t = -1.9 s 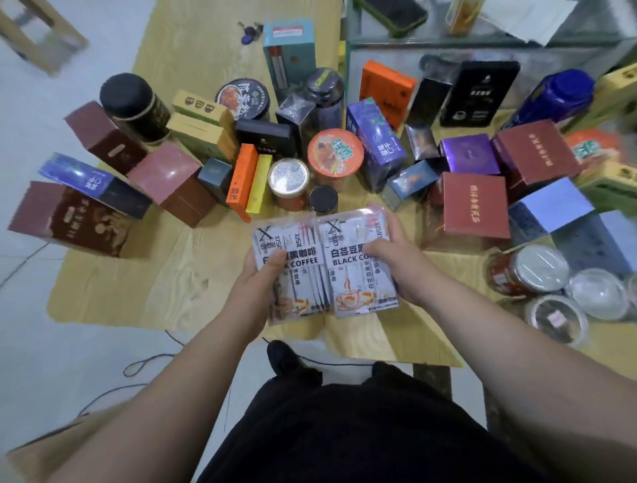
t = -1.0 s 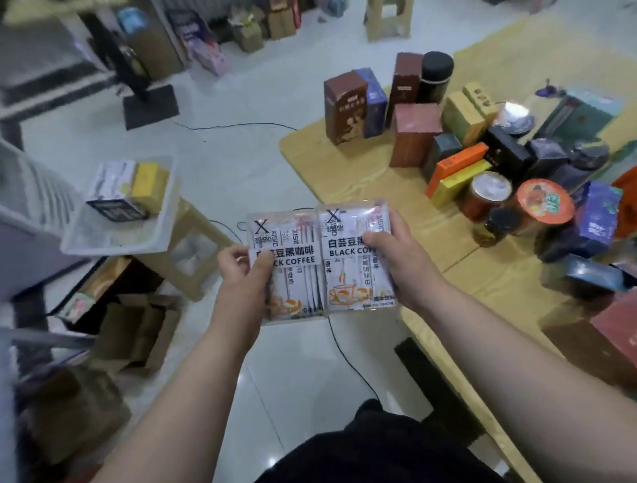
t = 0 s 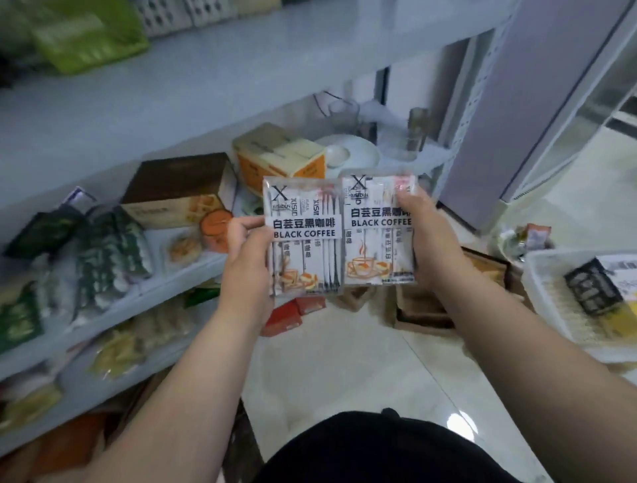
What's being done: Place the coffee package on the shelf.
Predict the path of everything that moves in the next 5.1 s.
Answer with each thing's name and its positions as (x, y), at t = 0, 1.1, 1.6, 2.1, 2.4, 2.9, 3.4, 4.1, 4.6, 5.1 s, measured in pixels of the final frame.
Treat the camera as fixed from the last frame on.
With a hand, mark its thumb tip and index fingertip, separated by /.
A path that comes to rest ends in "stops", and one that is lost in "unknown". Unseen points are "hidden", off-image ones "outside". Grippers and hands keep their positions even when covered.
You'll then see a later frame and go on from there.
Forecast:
clear black coffee package: (303, 237) outside (54, 84) (170, 23) (164, 18) (156, 9) (147, 5) (147, 4) stops
clear black coffee package: (378, 229) outside (95, 46) outside outside outside outside outside outside outside
left hand: (270, 229)/(268, 225) outside (5, 82)/outside (151, 32)/(128, 15) (162, 28)/(141, 39) (170, 42)/(164, 20) (175, 47)/(158, 5) (179, 45)/(161, 13) (197, 17)/outside (335, 119)/(346, 72)
right hand: (396, 195)/(381, 193) outside (74, 54)/outside (216, 27)/(225, 10) (226, 26)/(234, 17) (232, 9)/outside (223, 32)/(209, 0) (222, 32)/outside (225, 36)/outside (367, 136)/(395, 94)

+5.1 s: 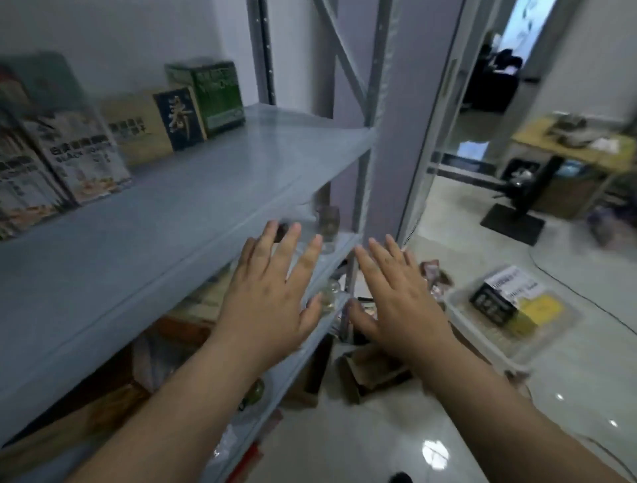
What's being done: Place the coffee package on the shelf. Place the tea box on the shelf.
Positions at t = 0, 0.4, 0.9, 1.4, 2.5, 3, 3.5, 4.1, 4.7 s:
brown ginger tea box: hidden outside outside outside outside outside outside outside (472, 450)
left hand: (317, 294)/(310, 241) (612, 459)/(601, 390) outside outside outside outside outside outside (508, 419)/(461, 402)
right hand: (350, 298)/(360, 249) outside outside outside outside unknown

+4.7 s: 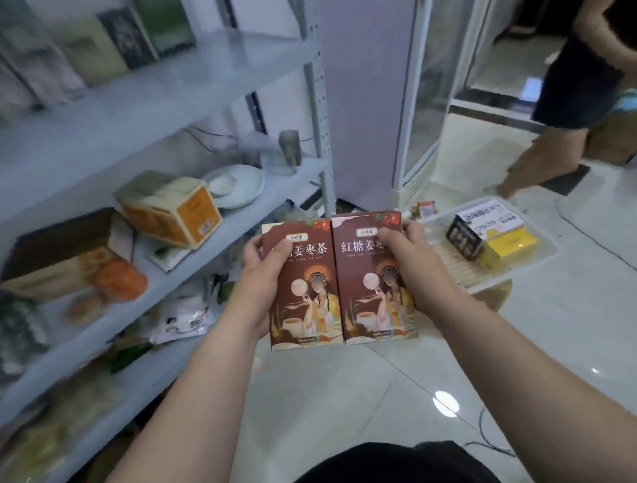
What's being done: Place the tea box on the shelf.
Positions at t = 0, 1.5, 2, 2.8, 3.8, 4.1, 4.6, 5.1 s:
brown ginger tea box: (303, 285) (97, 60) (144, 39) (152, 33) (198, 13) (210, 3) stops
brown ginger tea box: (374, 278) (149, 38) (189, 17) (200, 3) outside stops
left hand: (289, 240)/(275, 238) (101, 41)/(41, 29) (165, 62)/(141, 53) (180, 56)/(148, 51) (215, 43)/(186, 47) (212, 50)/(188, 49) stops
right hand: (382, 229)/(383, 225) (129, 15)/(129, 1) (200, 52)/(189, 34) (213, 30)/(210, 23) (208, 35)/(198, 10) (222, 29)/(214, 9) (224, 30)/(217, 15) (233, 47)/(242, 47)

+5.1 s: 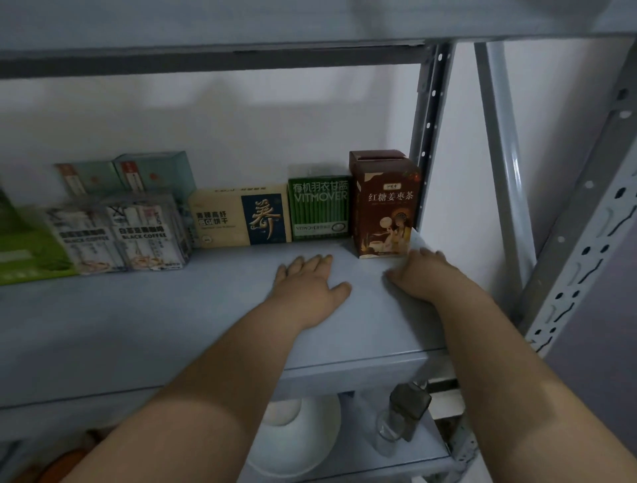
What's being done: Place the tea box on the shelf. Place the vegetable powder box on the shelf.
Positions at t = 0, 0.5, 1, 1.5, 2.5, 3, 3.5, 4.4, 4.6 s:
left hand: (346, 280)/(327, 251) (367, 388)/(379, 312) unknown
right hand: (387, 270)/(407, 263) (396, 387)/(422, 324) unknown

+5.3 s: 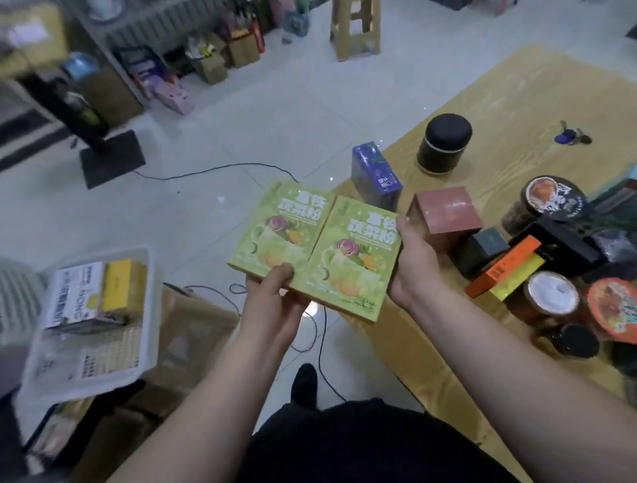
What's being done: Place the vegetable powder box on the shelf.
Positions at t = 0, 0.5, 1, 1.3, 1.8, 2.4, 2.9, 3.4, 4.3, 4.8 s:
green vegetable powder box: (282, 232) (206, 391) outside hidden hidden hidden hidden hidden hidden hidden
green vegetable powder box: (353, 257) (276, 354) outside outside hidden hidden hidden hidden hidden hidden
left hand: (294, 268)/(280, 252) (286, 428)/(244, 390) outside unknown
right hand: (393, 218)/(370, 220) (294, 297)/(265, 313) outside outside unknown

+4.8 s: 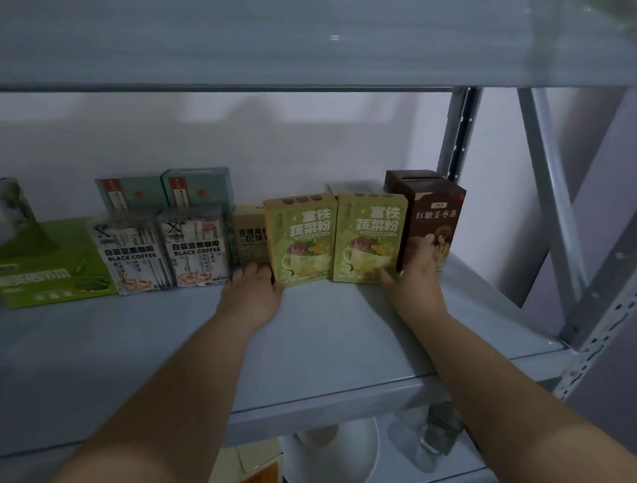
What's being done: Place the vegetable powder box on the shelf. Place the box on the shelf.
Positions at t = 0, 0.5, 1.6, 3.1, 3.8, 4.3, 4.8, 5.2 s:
green vegetable powder box: (301, 239) (303, 243) (319, 247) (464, 260) (462, 259) (469, 268) hidden hidden
green vegetable powder box: (369, 238) (374, 244) (436, 239) (433, 201) (433, 201) (433, 201) hidden hidden
left hand: (280, 277)/(269, 272) (284, 280)/(274, 275) (297, 287)/(284, 283) (413, 298)/(401, 299) (411, 301)/(406, 305) (463, 427)/(461, 347) outside unknown
right hand: (376, 271)/(406, 242) (391, 264)/(390, 254) (453, 274)/(472, 270) (454, 319)/(448, 287) (455, 316)/(446, 312) (492, 426)/(507, 358) unknown

